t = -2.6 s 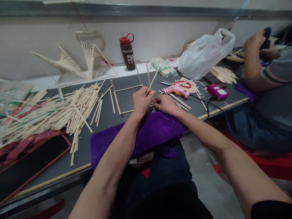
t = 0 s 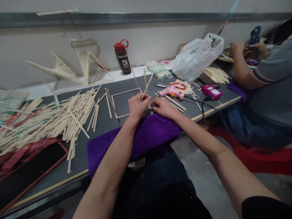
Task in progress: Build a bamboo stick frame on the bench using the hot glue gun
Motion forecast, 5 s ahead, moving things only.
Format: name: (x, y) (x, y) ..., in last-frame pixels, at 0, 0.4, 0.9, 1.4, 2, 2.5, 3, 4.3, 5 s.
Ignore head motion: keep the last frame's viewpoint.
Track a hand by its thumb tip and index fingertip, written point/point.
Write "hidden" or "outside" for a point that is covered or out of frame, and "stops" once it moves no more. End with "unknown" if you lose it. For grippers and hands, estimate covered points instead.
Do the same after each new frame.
bamboo stick: (147, 87) (143, 84) (147, 86) (147, 87) (146, 86) (145, 86) (147, 86) (149, 88) (139, 84)
left hand: (149, 98)/(148, 100) (149, 97)/(148, 96) (149, 98)/(150, 97) (149, 98)/(150, 98) (149, 97)/(149, 97) (148, 97)/(148, 97) (148, 98)/(150, 98) (148, 99)/(150, 99) (143, 96)/(141, 91)
right hand: (153, 108)/(151, 106) (153, 108)/(151, 107) (153, 108)/(151, 107) (151, 107)/(151, 107) (150, 106)/(150, 106) (150, 105)/(148, 104) (151, 106)/(148, 104) (151, 109)/(147, 95) (152, 107)/(147, 94)

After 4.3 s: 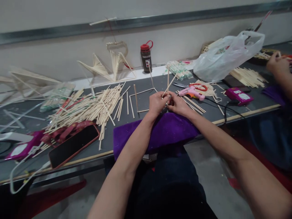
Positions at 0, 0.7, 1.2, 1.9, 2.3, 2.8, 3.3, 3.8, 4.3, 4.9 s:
pink hot glue gun: (191, 92) (191, 92) (191, 92) (191, 92) (191, 92) (191, 92) (191, 92) (190, 90) (204, 86) (178, 102)
bamboo stick: (169, 86) (160, 82) (103, 101) (129, 104) (132, 106) (135, 100) (133, 97) stops
left hand: (168, 96)/(169, 97) (163, 93)/(162, 88) (128, 109)/(130, 112) (132, 118)/(132, 117) (134, 117)/(134, 115) (134, 112)/(137, 112) (136, 107)/(134, 110) (135, 105)/(133, 108) stops
right hand: (168, 107)/(166, 93) (169, 105)/(166, 92) (176, 97)/(173, 93) (149, 109)/(147, 108) (147, 110)/(146, 111) (148, 110)/(147, 112) (147, 110)/(146, 111) (194, 93)/(196, 91) (205, 93)/(205, 92) (176, 113)/(179, 110)

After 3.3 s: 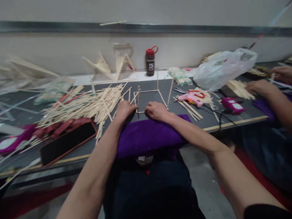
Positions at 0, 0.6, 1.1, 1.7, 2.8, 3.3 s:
pink hot glue gun: (189, 97) (190, 96) (204, 93) (180, 106) (181, 110) (157, 110)
left hand: (136, 107)/(134, 110) (136, 106)/(133, 108) (136, 107)/(134, 108) (135, 106)/(134, 107) (134, 105)/(133, 108) (136, 106)/(133, 103)
right hand: (147, 112)/(146, 113) (193, 100)/(195, 97) (203, 100)/(204, 99) (177, 116)/(179, 114) (176, 119)/(182, 113) (154, 119)/(157, 114)

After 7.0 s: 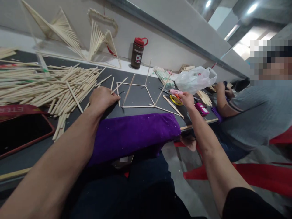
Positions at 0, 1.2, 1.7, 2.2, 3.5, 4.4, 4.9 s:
bamboo stick: (119, 86) (125, 89) (125, 91) (127, 90) (125, 90) (125, 90) (118, 84)
left hand: (118, 98)/(114, 100) (121, 100)/(116, 98) (122, 105)/(117, 102) (122, 104)/(119, 101) (122, 104)/(118, 104) (122, 105)/(119, 104) (115, 97)/(112, 99)

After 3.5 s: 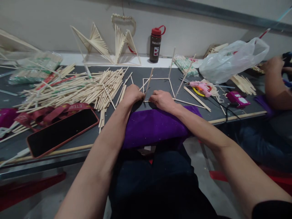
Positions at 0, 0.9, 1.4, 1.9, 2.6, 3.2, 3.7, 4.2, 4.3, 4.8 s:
bamboo stick: (145, 84) (145, 84) (138, 78) (129, 81) (131, 78) (131, 79) (129, 80) (132, 74) (130, 73) (121, 84)
bamboo stick: (189, 103) (189, 103) (189, 103) (189, 103) (184, 99) (203, 92) (204, 87) (201, 94) (198, 94) (196, 96)
left hand: (143, 98)/(140, 97) (143, 98)/(141, 98) (137, 91)/(135, 93) (127, 91)/(123, 91) (129, 88)/(127, 91) (130, 88)/(128, 90) (130, 88)/(126, 88) (131, 85)/(128, 91) (129, 83)/(128, 90) (119, 71)/(124, 72)
right hand: (152, 100)/(151, 102) (151, 100)/(151, 102) (152, 99)/(150, 100) (192, 93)/(187, 93) (192, 102)/(190, 104) (208, 98)/(205, 99) (207, 97)/(204, 98) (204, 100)/(201, 100) (202, 101)/(200, 100) (200, 103)/(198, 102)

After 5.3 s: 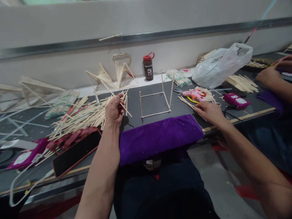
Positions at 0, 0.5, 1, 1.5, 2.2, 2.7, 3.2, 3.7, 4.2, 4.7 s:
pink hot glue gun: (193, 94) (193, 94) (193, 94) (193, 94) (193, 94) (193, 94) (193, 93) (225, 85) (207, 98) (207, 101)
bamboo stick: (121, 103) (149, 103) (169, 109) (166, 114) (170, 117) (169, 116) (170, 117) (173, 121) stops
left hand: (121, 96)/(122, 96) (158, 107)/(159, 103) (175, 110)/(175, 108) (172, 113)/(172, 113) (175, 117)/(176, 117) (174, 116)/(175, 116) (176, 117)/(177, 117) (177, 123)/(180, 123) (177, 126)/(181, 125) (177, 125)/(181, 125)
right hand: (196, 108)/(195, 109) (187, 115)/(185, 116) (186, 117)/(184, 118) (184, 118)/(182, 119) (180, 121)/(179, 119) (183, 117)/(181, 116) (194, 98)/(200, 100) (221, 91)/(219, 93) (202, 110)/(203, 107) (203, 111)/(203, 110)

